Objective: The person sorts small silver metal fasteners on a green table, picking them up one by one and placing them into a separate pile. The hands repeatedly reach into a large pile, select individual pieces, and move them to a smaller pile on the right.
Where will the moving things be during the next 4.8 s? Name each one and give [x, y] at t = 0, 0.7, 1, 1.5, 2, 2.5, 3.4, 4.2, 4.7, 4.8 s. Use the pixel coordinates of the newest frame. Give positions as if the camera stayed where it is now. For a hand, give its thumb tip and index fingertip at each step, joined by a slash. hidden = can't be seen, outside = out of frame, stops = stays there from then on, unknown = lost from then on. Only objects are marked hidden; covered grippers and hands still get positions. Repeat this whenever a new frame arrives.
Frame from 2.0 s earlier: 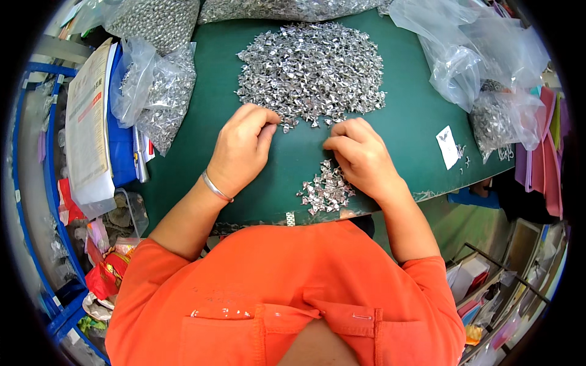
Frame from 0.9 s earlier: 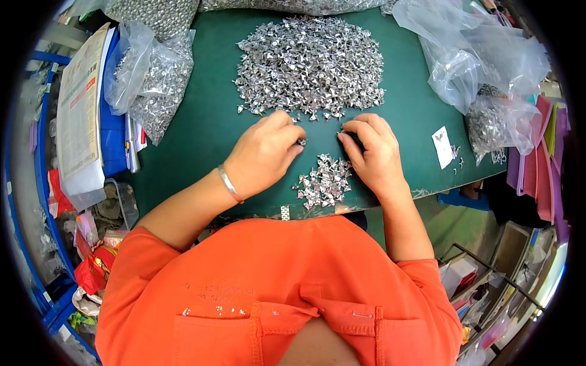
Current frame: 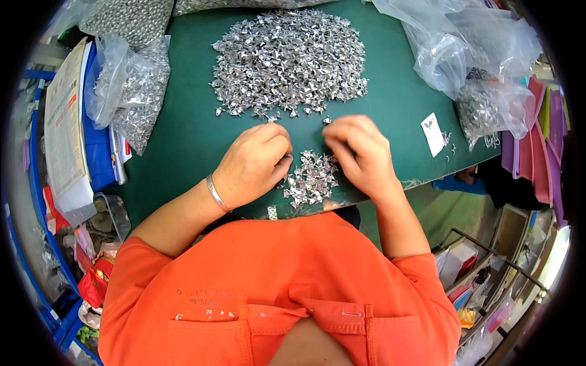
handful of silver fasteners: [310, 178] [310, 178] [310, 178] [310, 178] [313, 177] [316, 180] [306, 179] [293, 172] [304, 164] [311, 147]
small silver fastener: [327, 121] [331, 142] hidden hidden hidden hidden hidden hidden hidden hidden
left hand: [286, 158]/[286, 153] [290, 159]/[295, 150] [279, 140]/[289, 121] [280, 135]/[290, 123] [292, 194]/[299, 171] [303, 180]/[311, 162] [259, 120]/[264, 112] [222, 94]/[225, 80] [248, 134]/[265, 123] [258, 124]/[283, 118]
right hand: [328, 142]/[329, 136] [344, 142]/[343, 137] [330, 146]/[320, 136] [344, 127]/[331, 116] [331, 187]/[333, 176] [342, 168]/[344, 163] [318, 186]/[323, 150] [282, 197]/[273, 185] [283, 163]/[291, 158] [304, 126]/[301, 128]

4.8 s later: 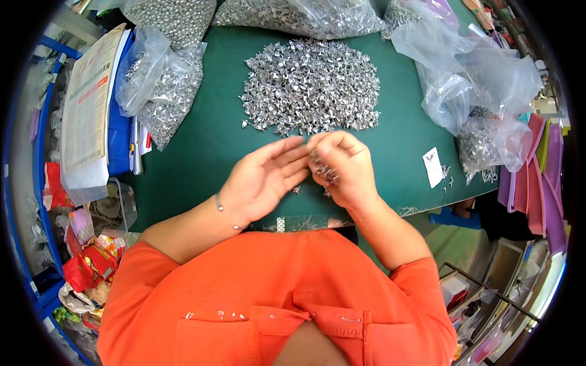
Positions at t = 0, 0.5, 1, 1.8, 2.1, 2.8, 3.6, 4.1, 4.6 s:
handful of silver fasteners: [324, 168] [359, 137] [334, 138] outside hidden hidden hidden hidden hidden
left hand: [278, 142]/[301, 139] [309, 115]/[334, 110] [307, 112]/[335, 102] outside outside [289, 198]/[291, 192] [290, 209]/[292, 192] stops
right hand: [321, 148]/[317, 150] [392, 100]/[367, 116] [367, 97]/[372, 116] [365, 143]/[365, 136] [384, 171]/[382, 166] [330, 174]/[325, 163] [351, 173]/[349, 169] [353, 158]/[340, 147] [331, 183]/[330, 180]

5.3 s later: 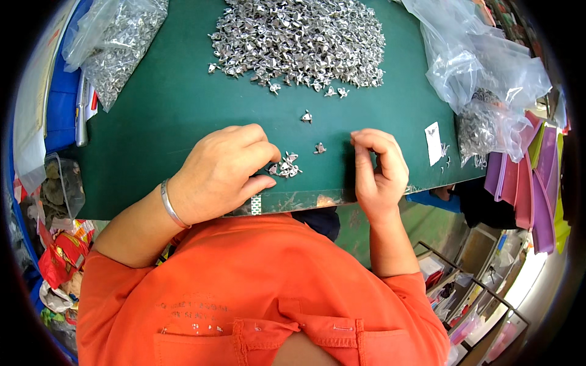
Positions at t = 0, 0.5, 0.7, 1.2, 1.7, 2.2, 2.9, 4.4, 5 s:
small silver fastener: [307, 117] [310, 135] [311, 141] hidden hidden hidden hidden hidden hidden
small silver fastener: hidden hidden hidden hidden hidden hidden hidden [278, 112] [278, 128]
left hand: [266, 181]/[271, 160] [267, 179]/[272, 159] [266, 179]/[272, 158] [266, 168]/[269, 153] [302, 121]/[312, 112] [296, 120]/[301, 107] [287, 116]/[295, 106] [269, 114]/[277, 102] [264, 115]/[269, 109]
right hand: [350, 148]/[349, 142] [314, 131]/[312, 125] [330, 147]/[322, 140] [355, 110]/[346, 87] [349, 136]/[350, 129] [325, 143]/[323, 135] [310, 129]/[312, 123] [310, 117]/[310, 109] [312, 130]/[309, 122]

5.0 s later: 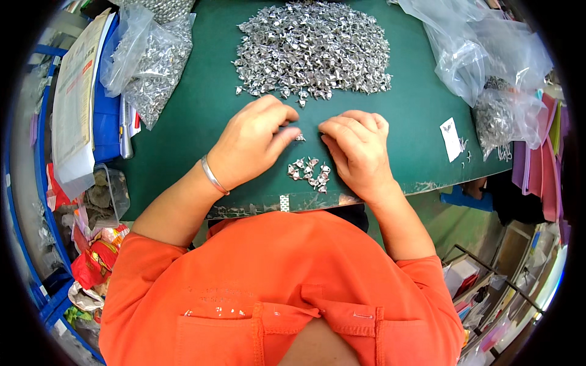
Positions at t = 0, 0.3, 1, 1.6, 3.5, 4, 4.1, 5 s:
small silver fastener: hidden hidden hidden hidden [337, 116] [338, 146] [339, 146] hidden
left hand: [287, 127]/[290, 122] [293, 148]/[298, 144] [295, 166]/[295, 161] [296, 162]/[295, 160] [297, 161]/[295, 160] [296, 160]/[293, 159] [298, 159]/[294, 158] [293, 151]/[296, 148]
right hand: [331, 137]/[326, 130] [337, 153]/[337, 147] [334, 157]/[328, 150] [364, 112]/[355, 103] [351, 127]/[346, 116] [349, 139]/[343, 133] [346, 123]/[339, 117] [365, 137]/[346, 123]

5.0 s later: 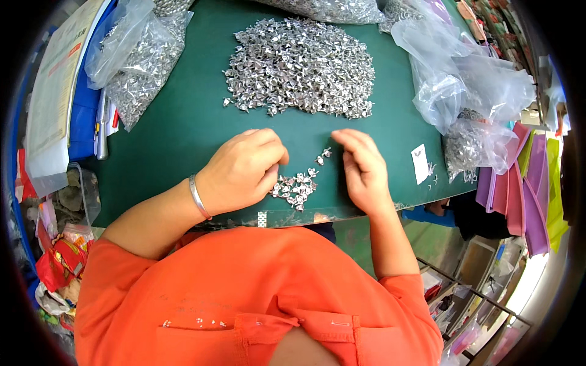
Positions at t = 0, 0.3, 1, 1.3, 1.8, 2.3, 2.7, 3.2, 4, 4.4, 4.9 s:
left hand: [273, 168]/[277, 165] [236, 110]/[242, 89] [273, 140]/[288, 130] [275, 142]/[286, 134] [301, 137]/[307, 131] [282, 133]/[289, 127] [281, 171]/[291, 163] [272, 154]/[279, 146] [273, 166]/[275, 155] [281, 155]/[287, 144] [288, 130]/[293, 124]
right hand: [342, 159]/[326, 145] [306, 147]/[284, 127] [357, 148]/[352, 131] [321, 145]/[323, 137] [333, 140]/[335, 137] [329, 157]/[330, 150] [330, 134]/[329, 128] [344, 151]/[341, 144] [306, 152]/[300, 146] [306, 156]/[304, 148] [324, 141]/[323, 133]

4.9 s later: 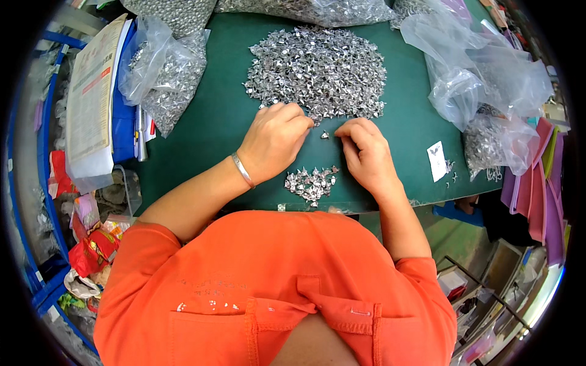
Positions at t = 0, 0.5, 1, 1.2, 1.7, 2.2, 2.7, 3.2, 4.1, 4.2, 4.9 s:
small silver fastener: hidden hidden hidden hidden hidden hidden hidden [322, 141] [335, 148] [336, 147] [318, 147]
small silver fastener: hidden hidden hidden hidden hidden hidden hidden [300, 133] hidden hidden [308, 141]
left hand: [305, 132]/[308, 127] [289, 133]/[286, 130] [131, 54]/[126, 52] [171, 56]/[171, 47] [298, 143]/[302, 138] [298, 135]/[305, 130] [305, 163]/[310, 157] [287, 131]/[292, 127] [303, 149]/[307, 144] [304, 145]/[308, 141] [298, 143]/[300, 137]
right hand: [339, 141]/[337, 134] [324, 158]/[313, 148] [347, 145]/[340, 140] [353, 139]/[350, 133] [347, 141]/[347, 136] [349, 146]/[349, 141] [333, 167]/[328, 160] [348, 135]/[341, 126] [342, 154]/[342, 149] [339, 152]/[339, 146] [329, 148]/[314, 135]

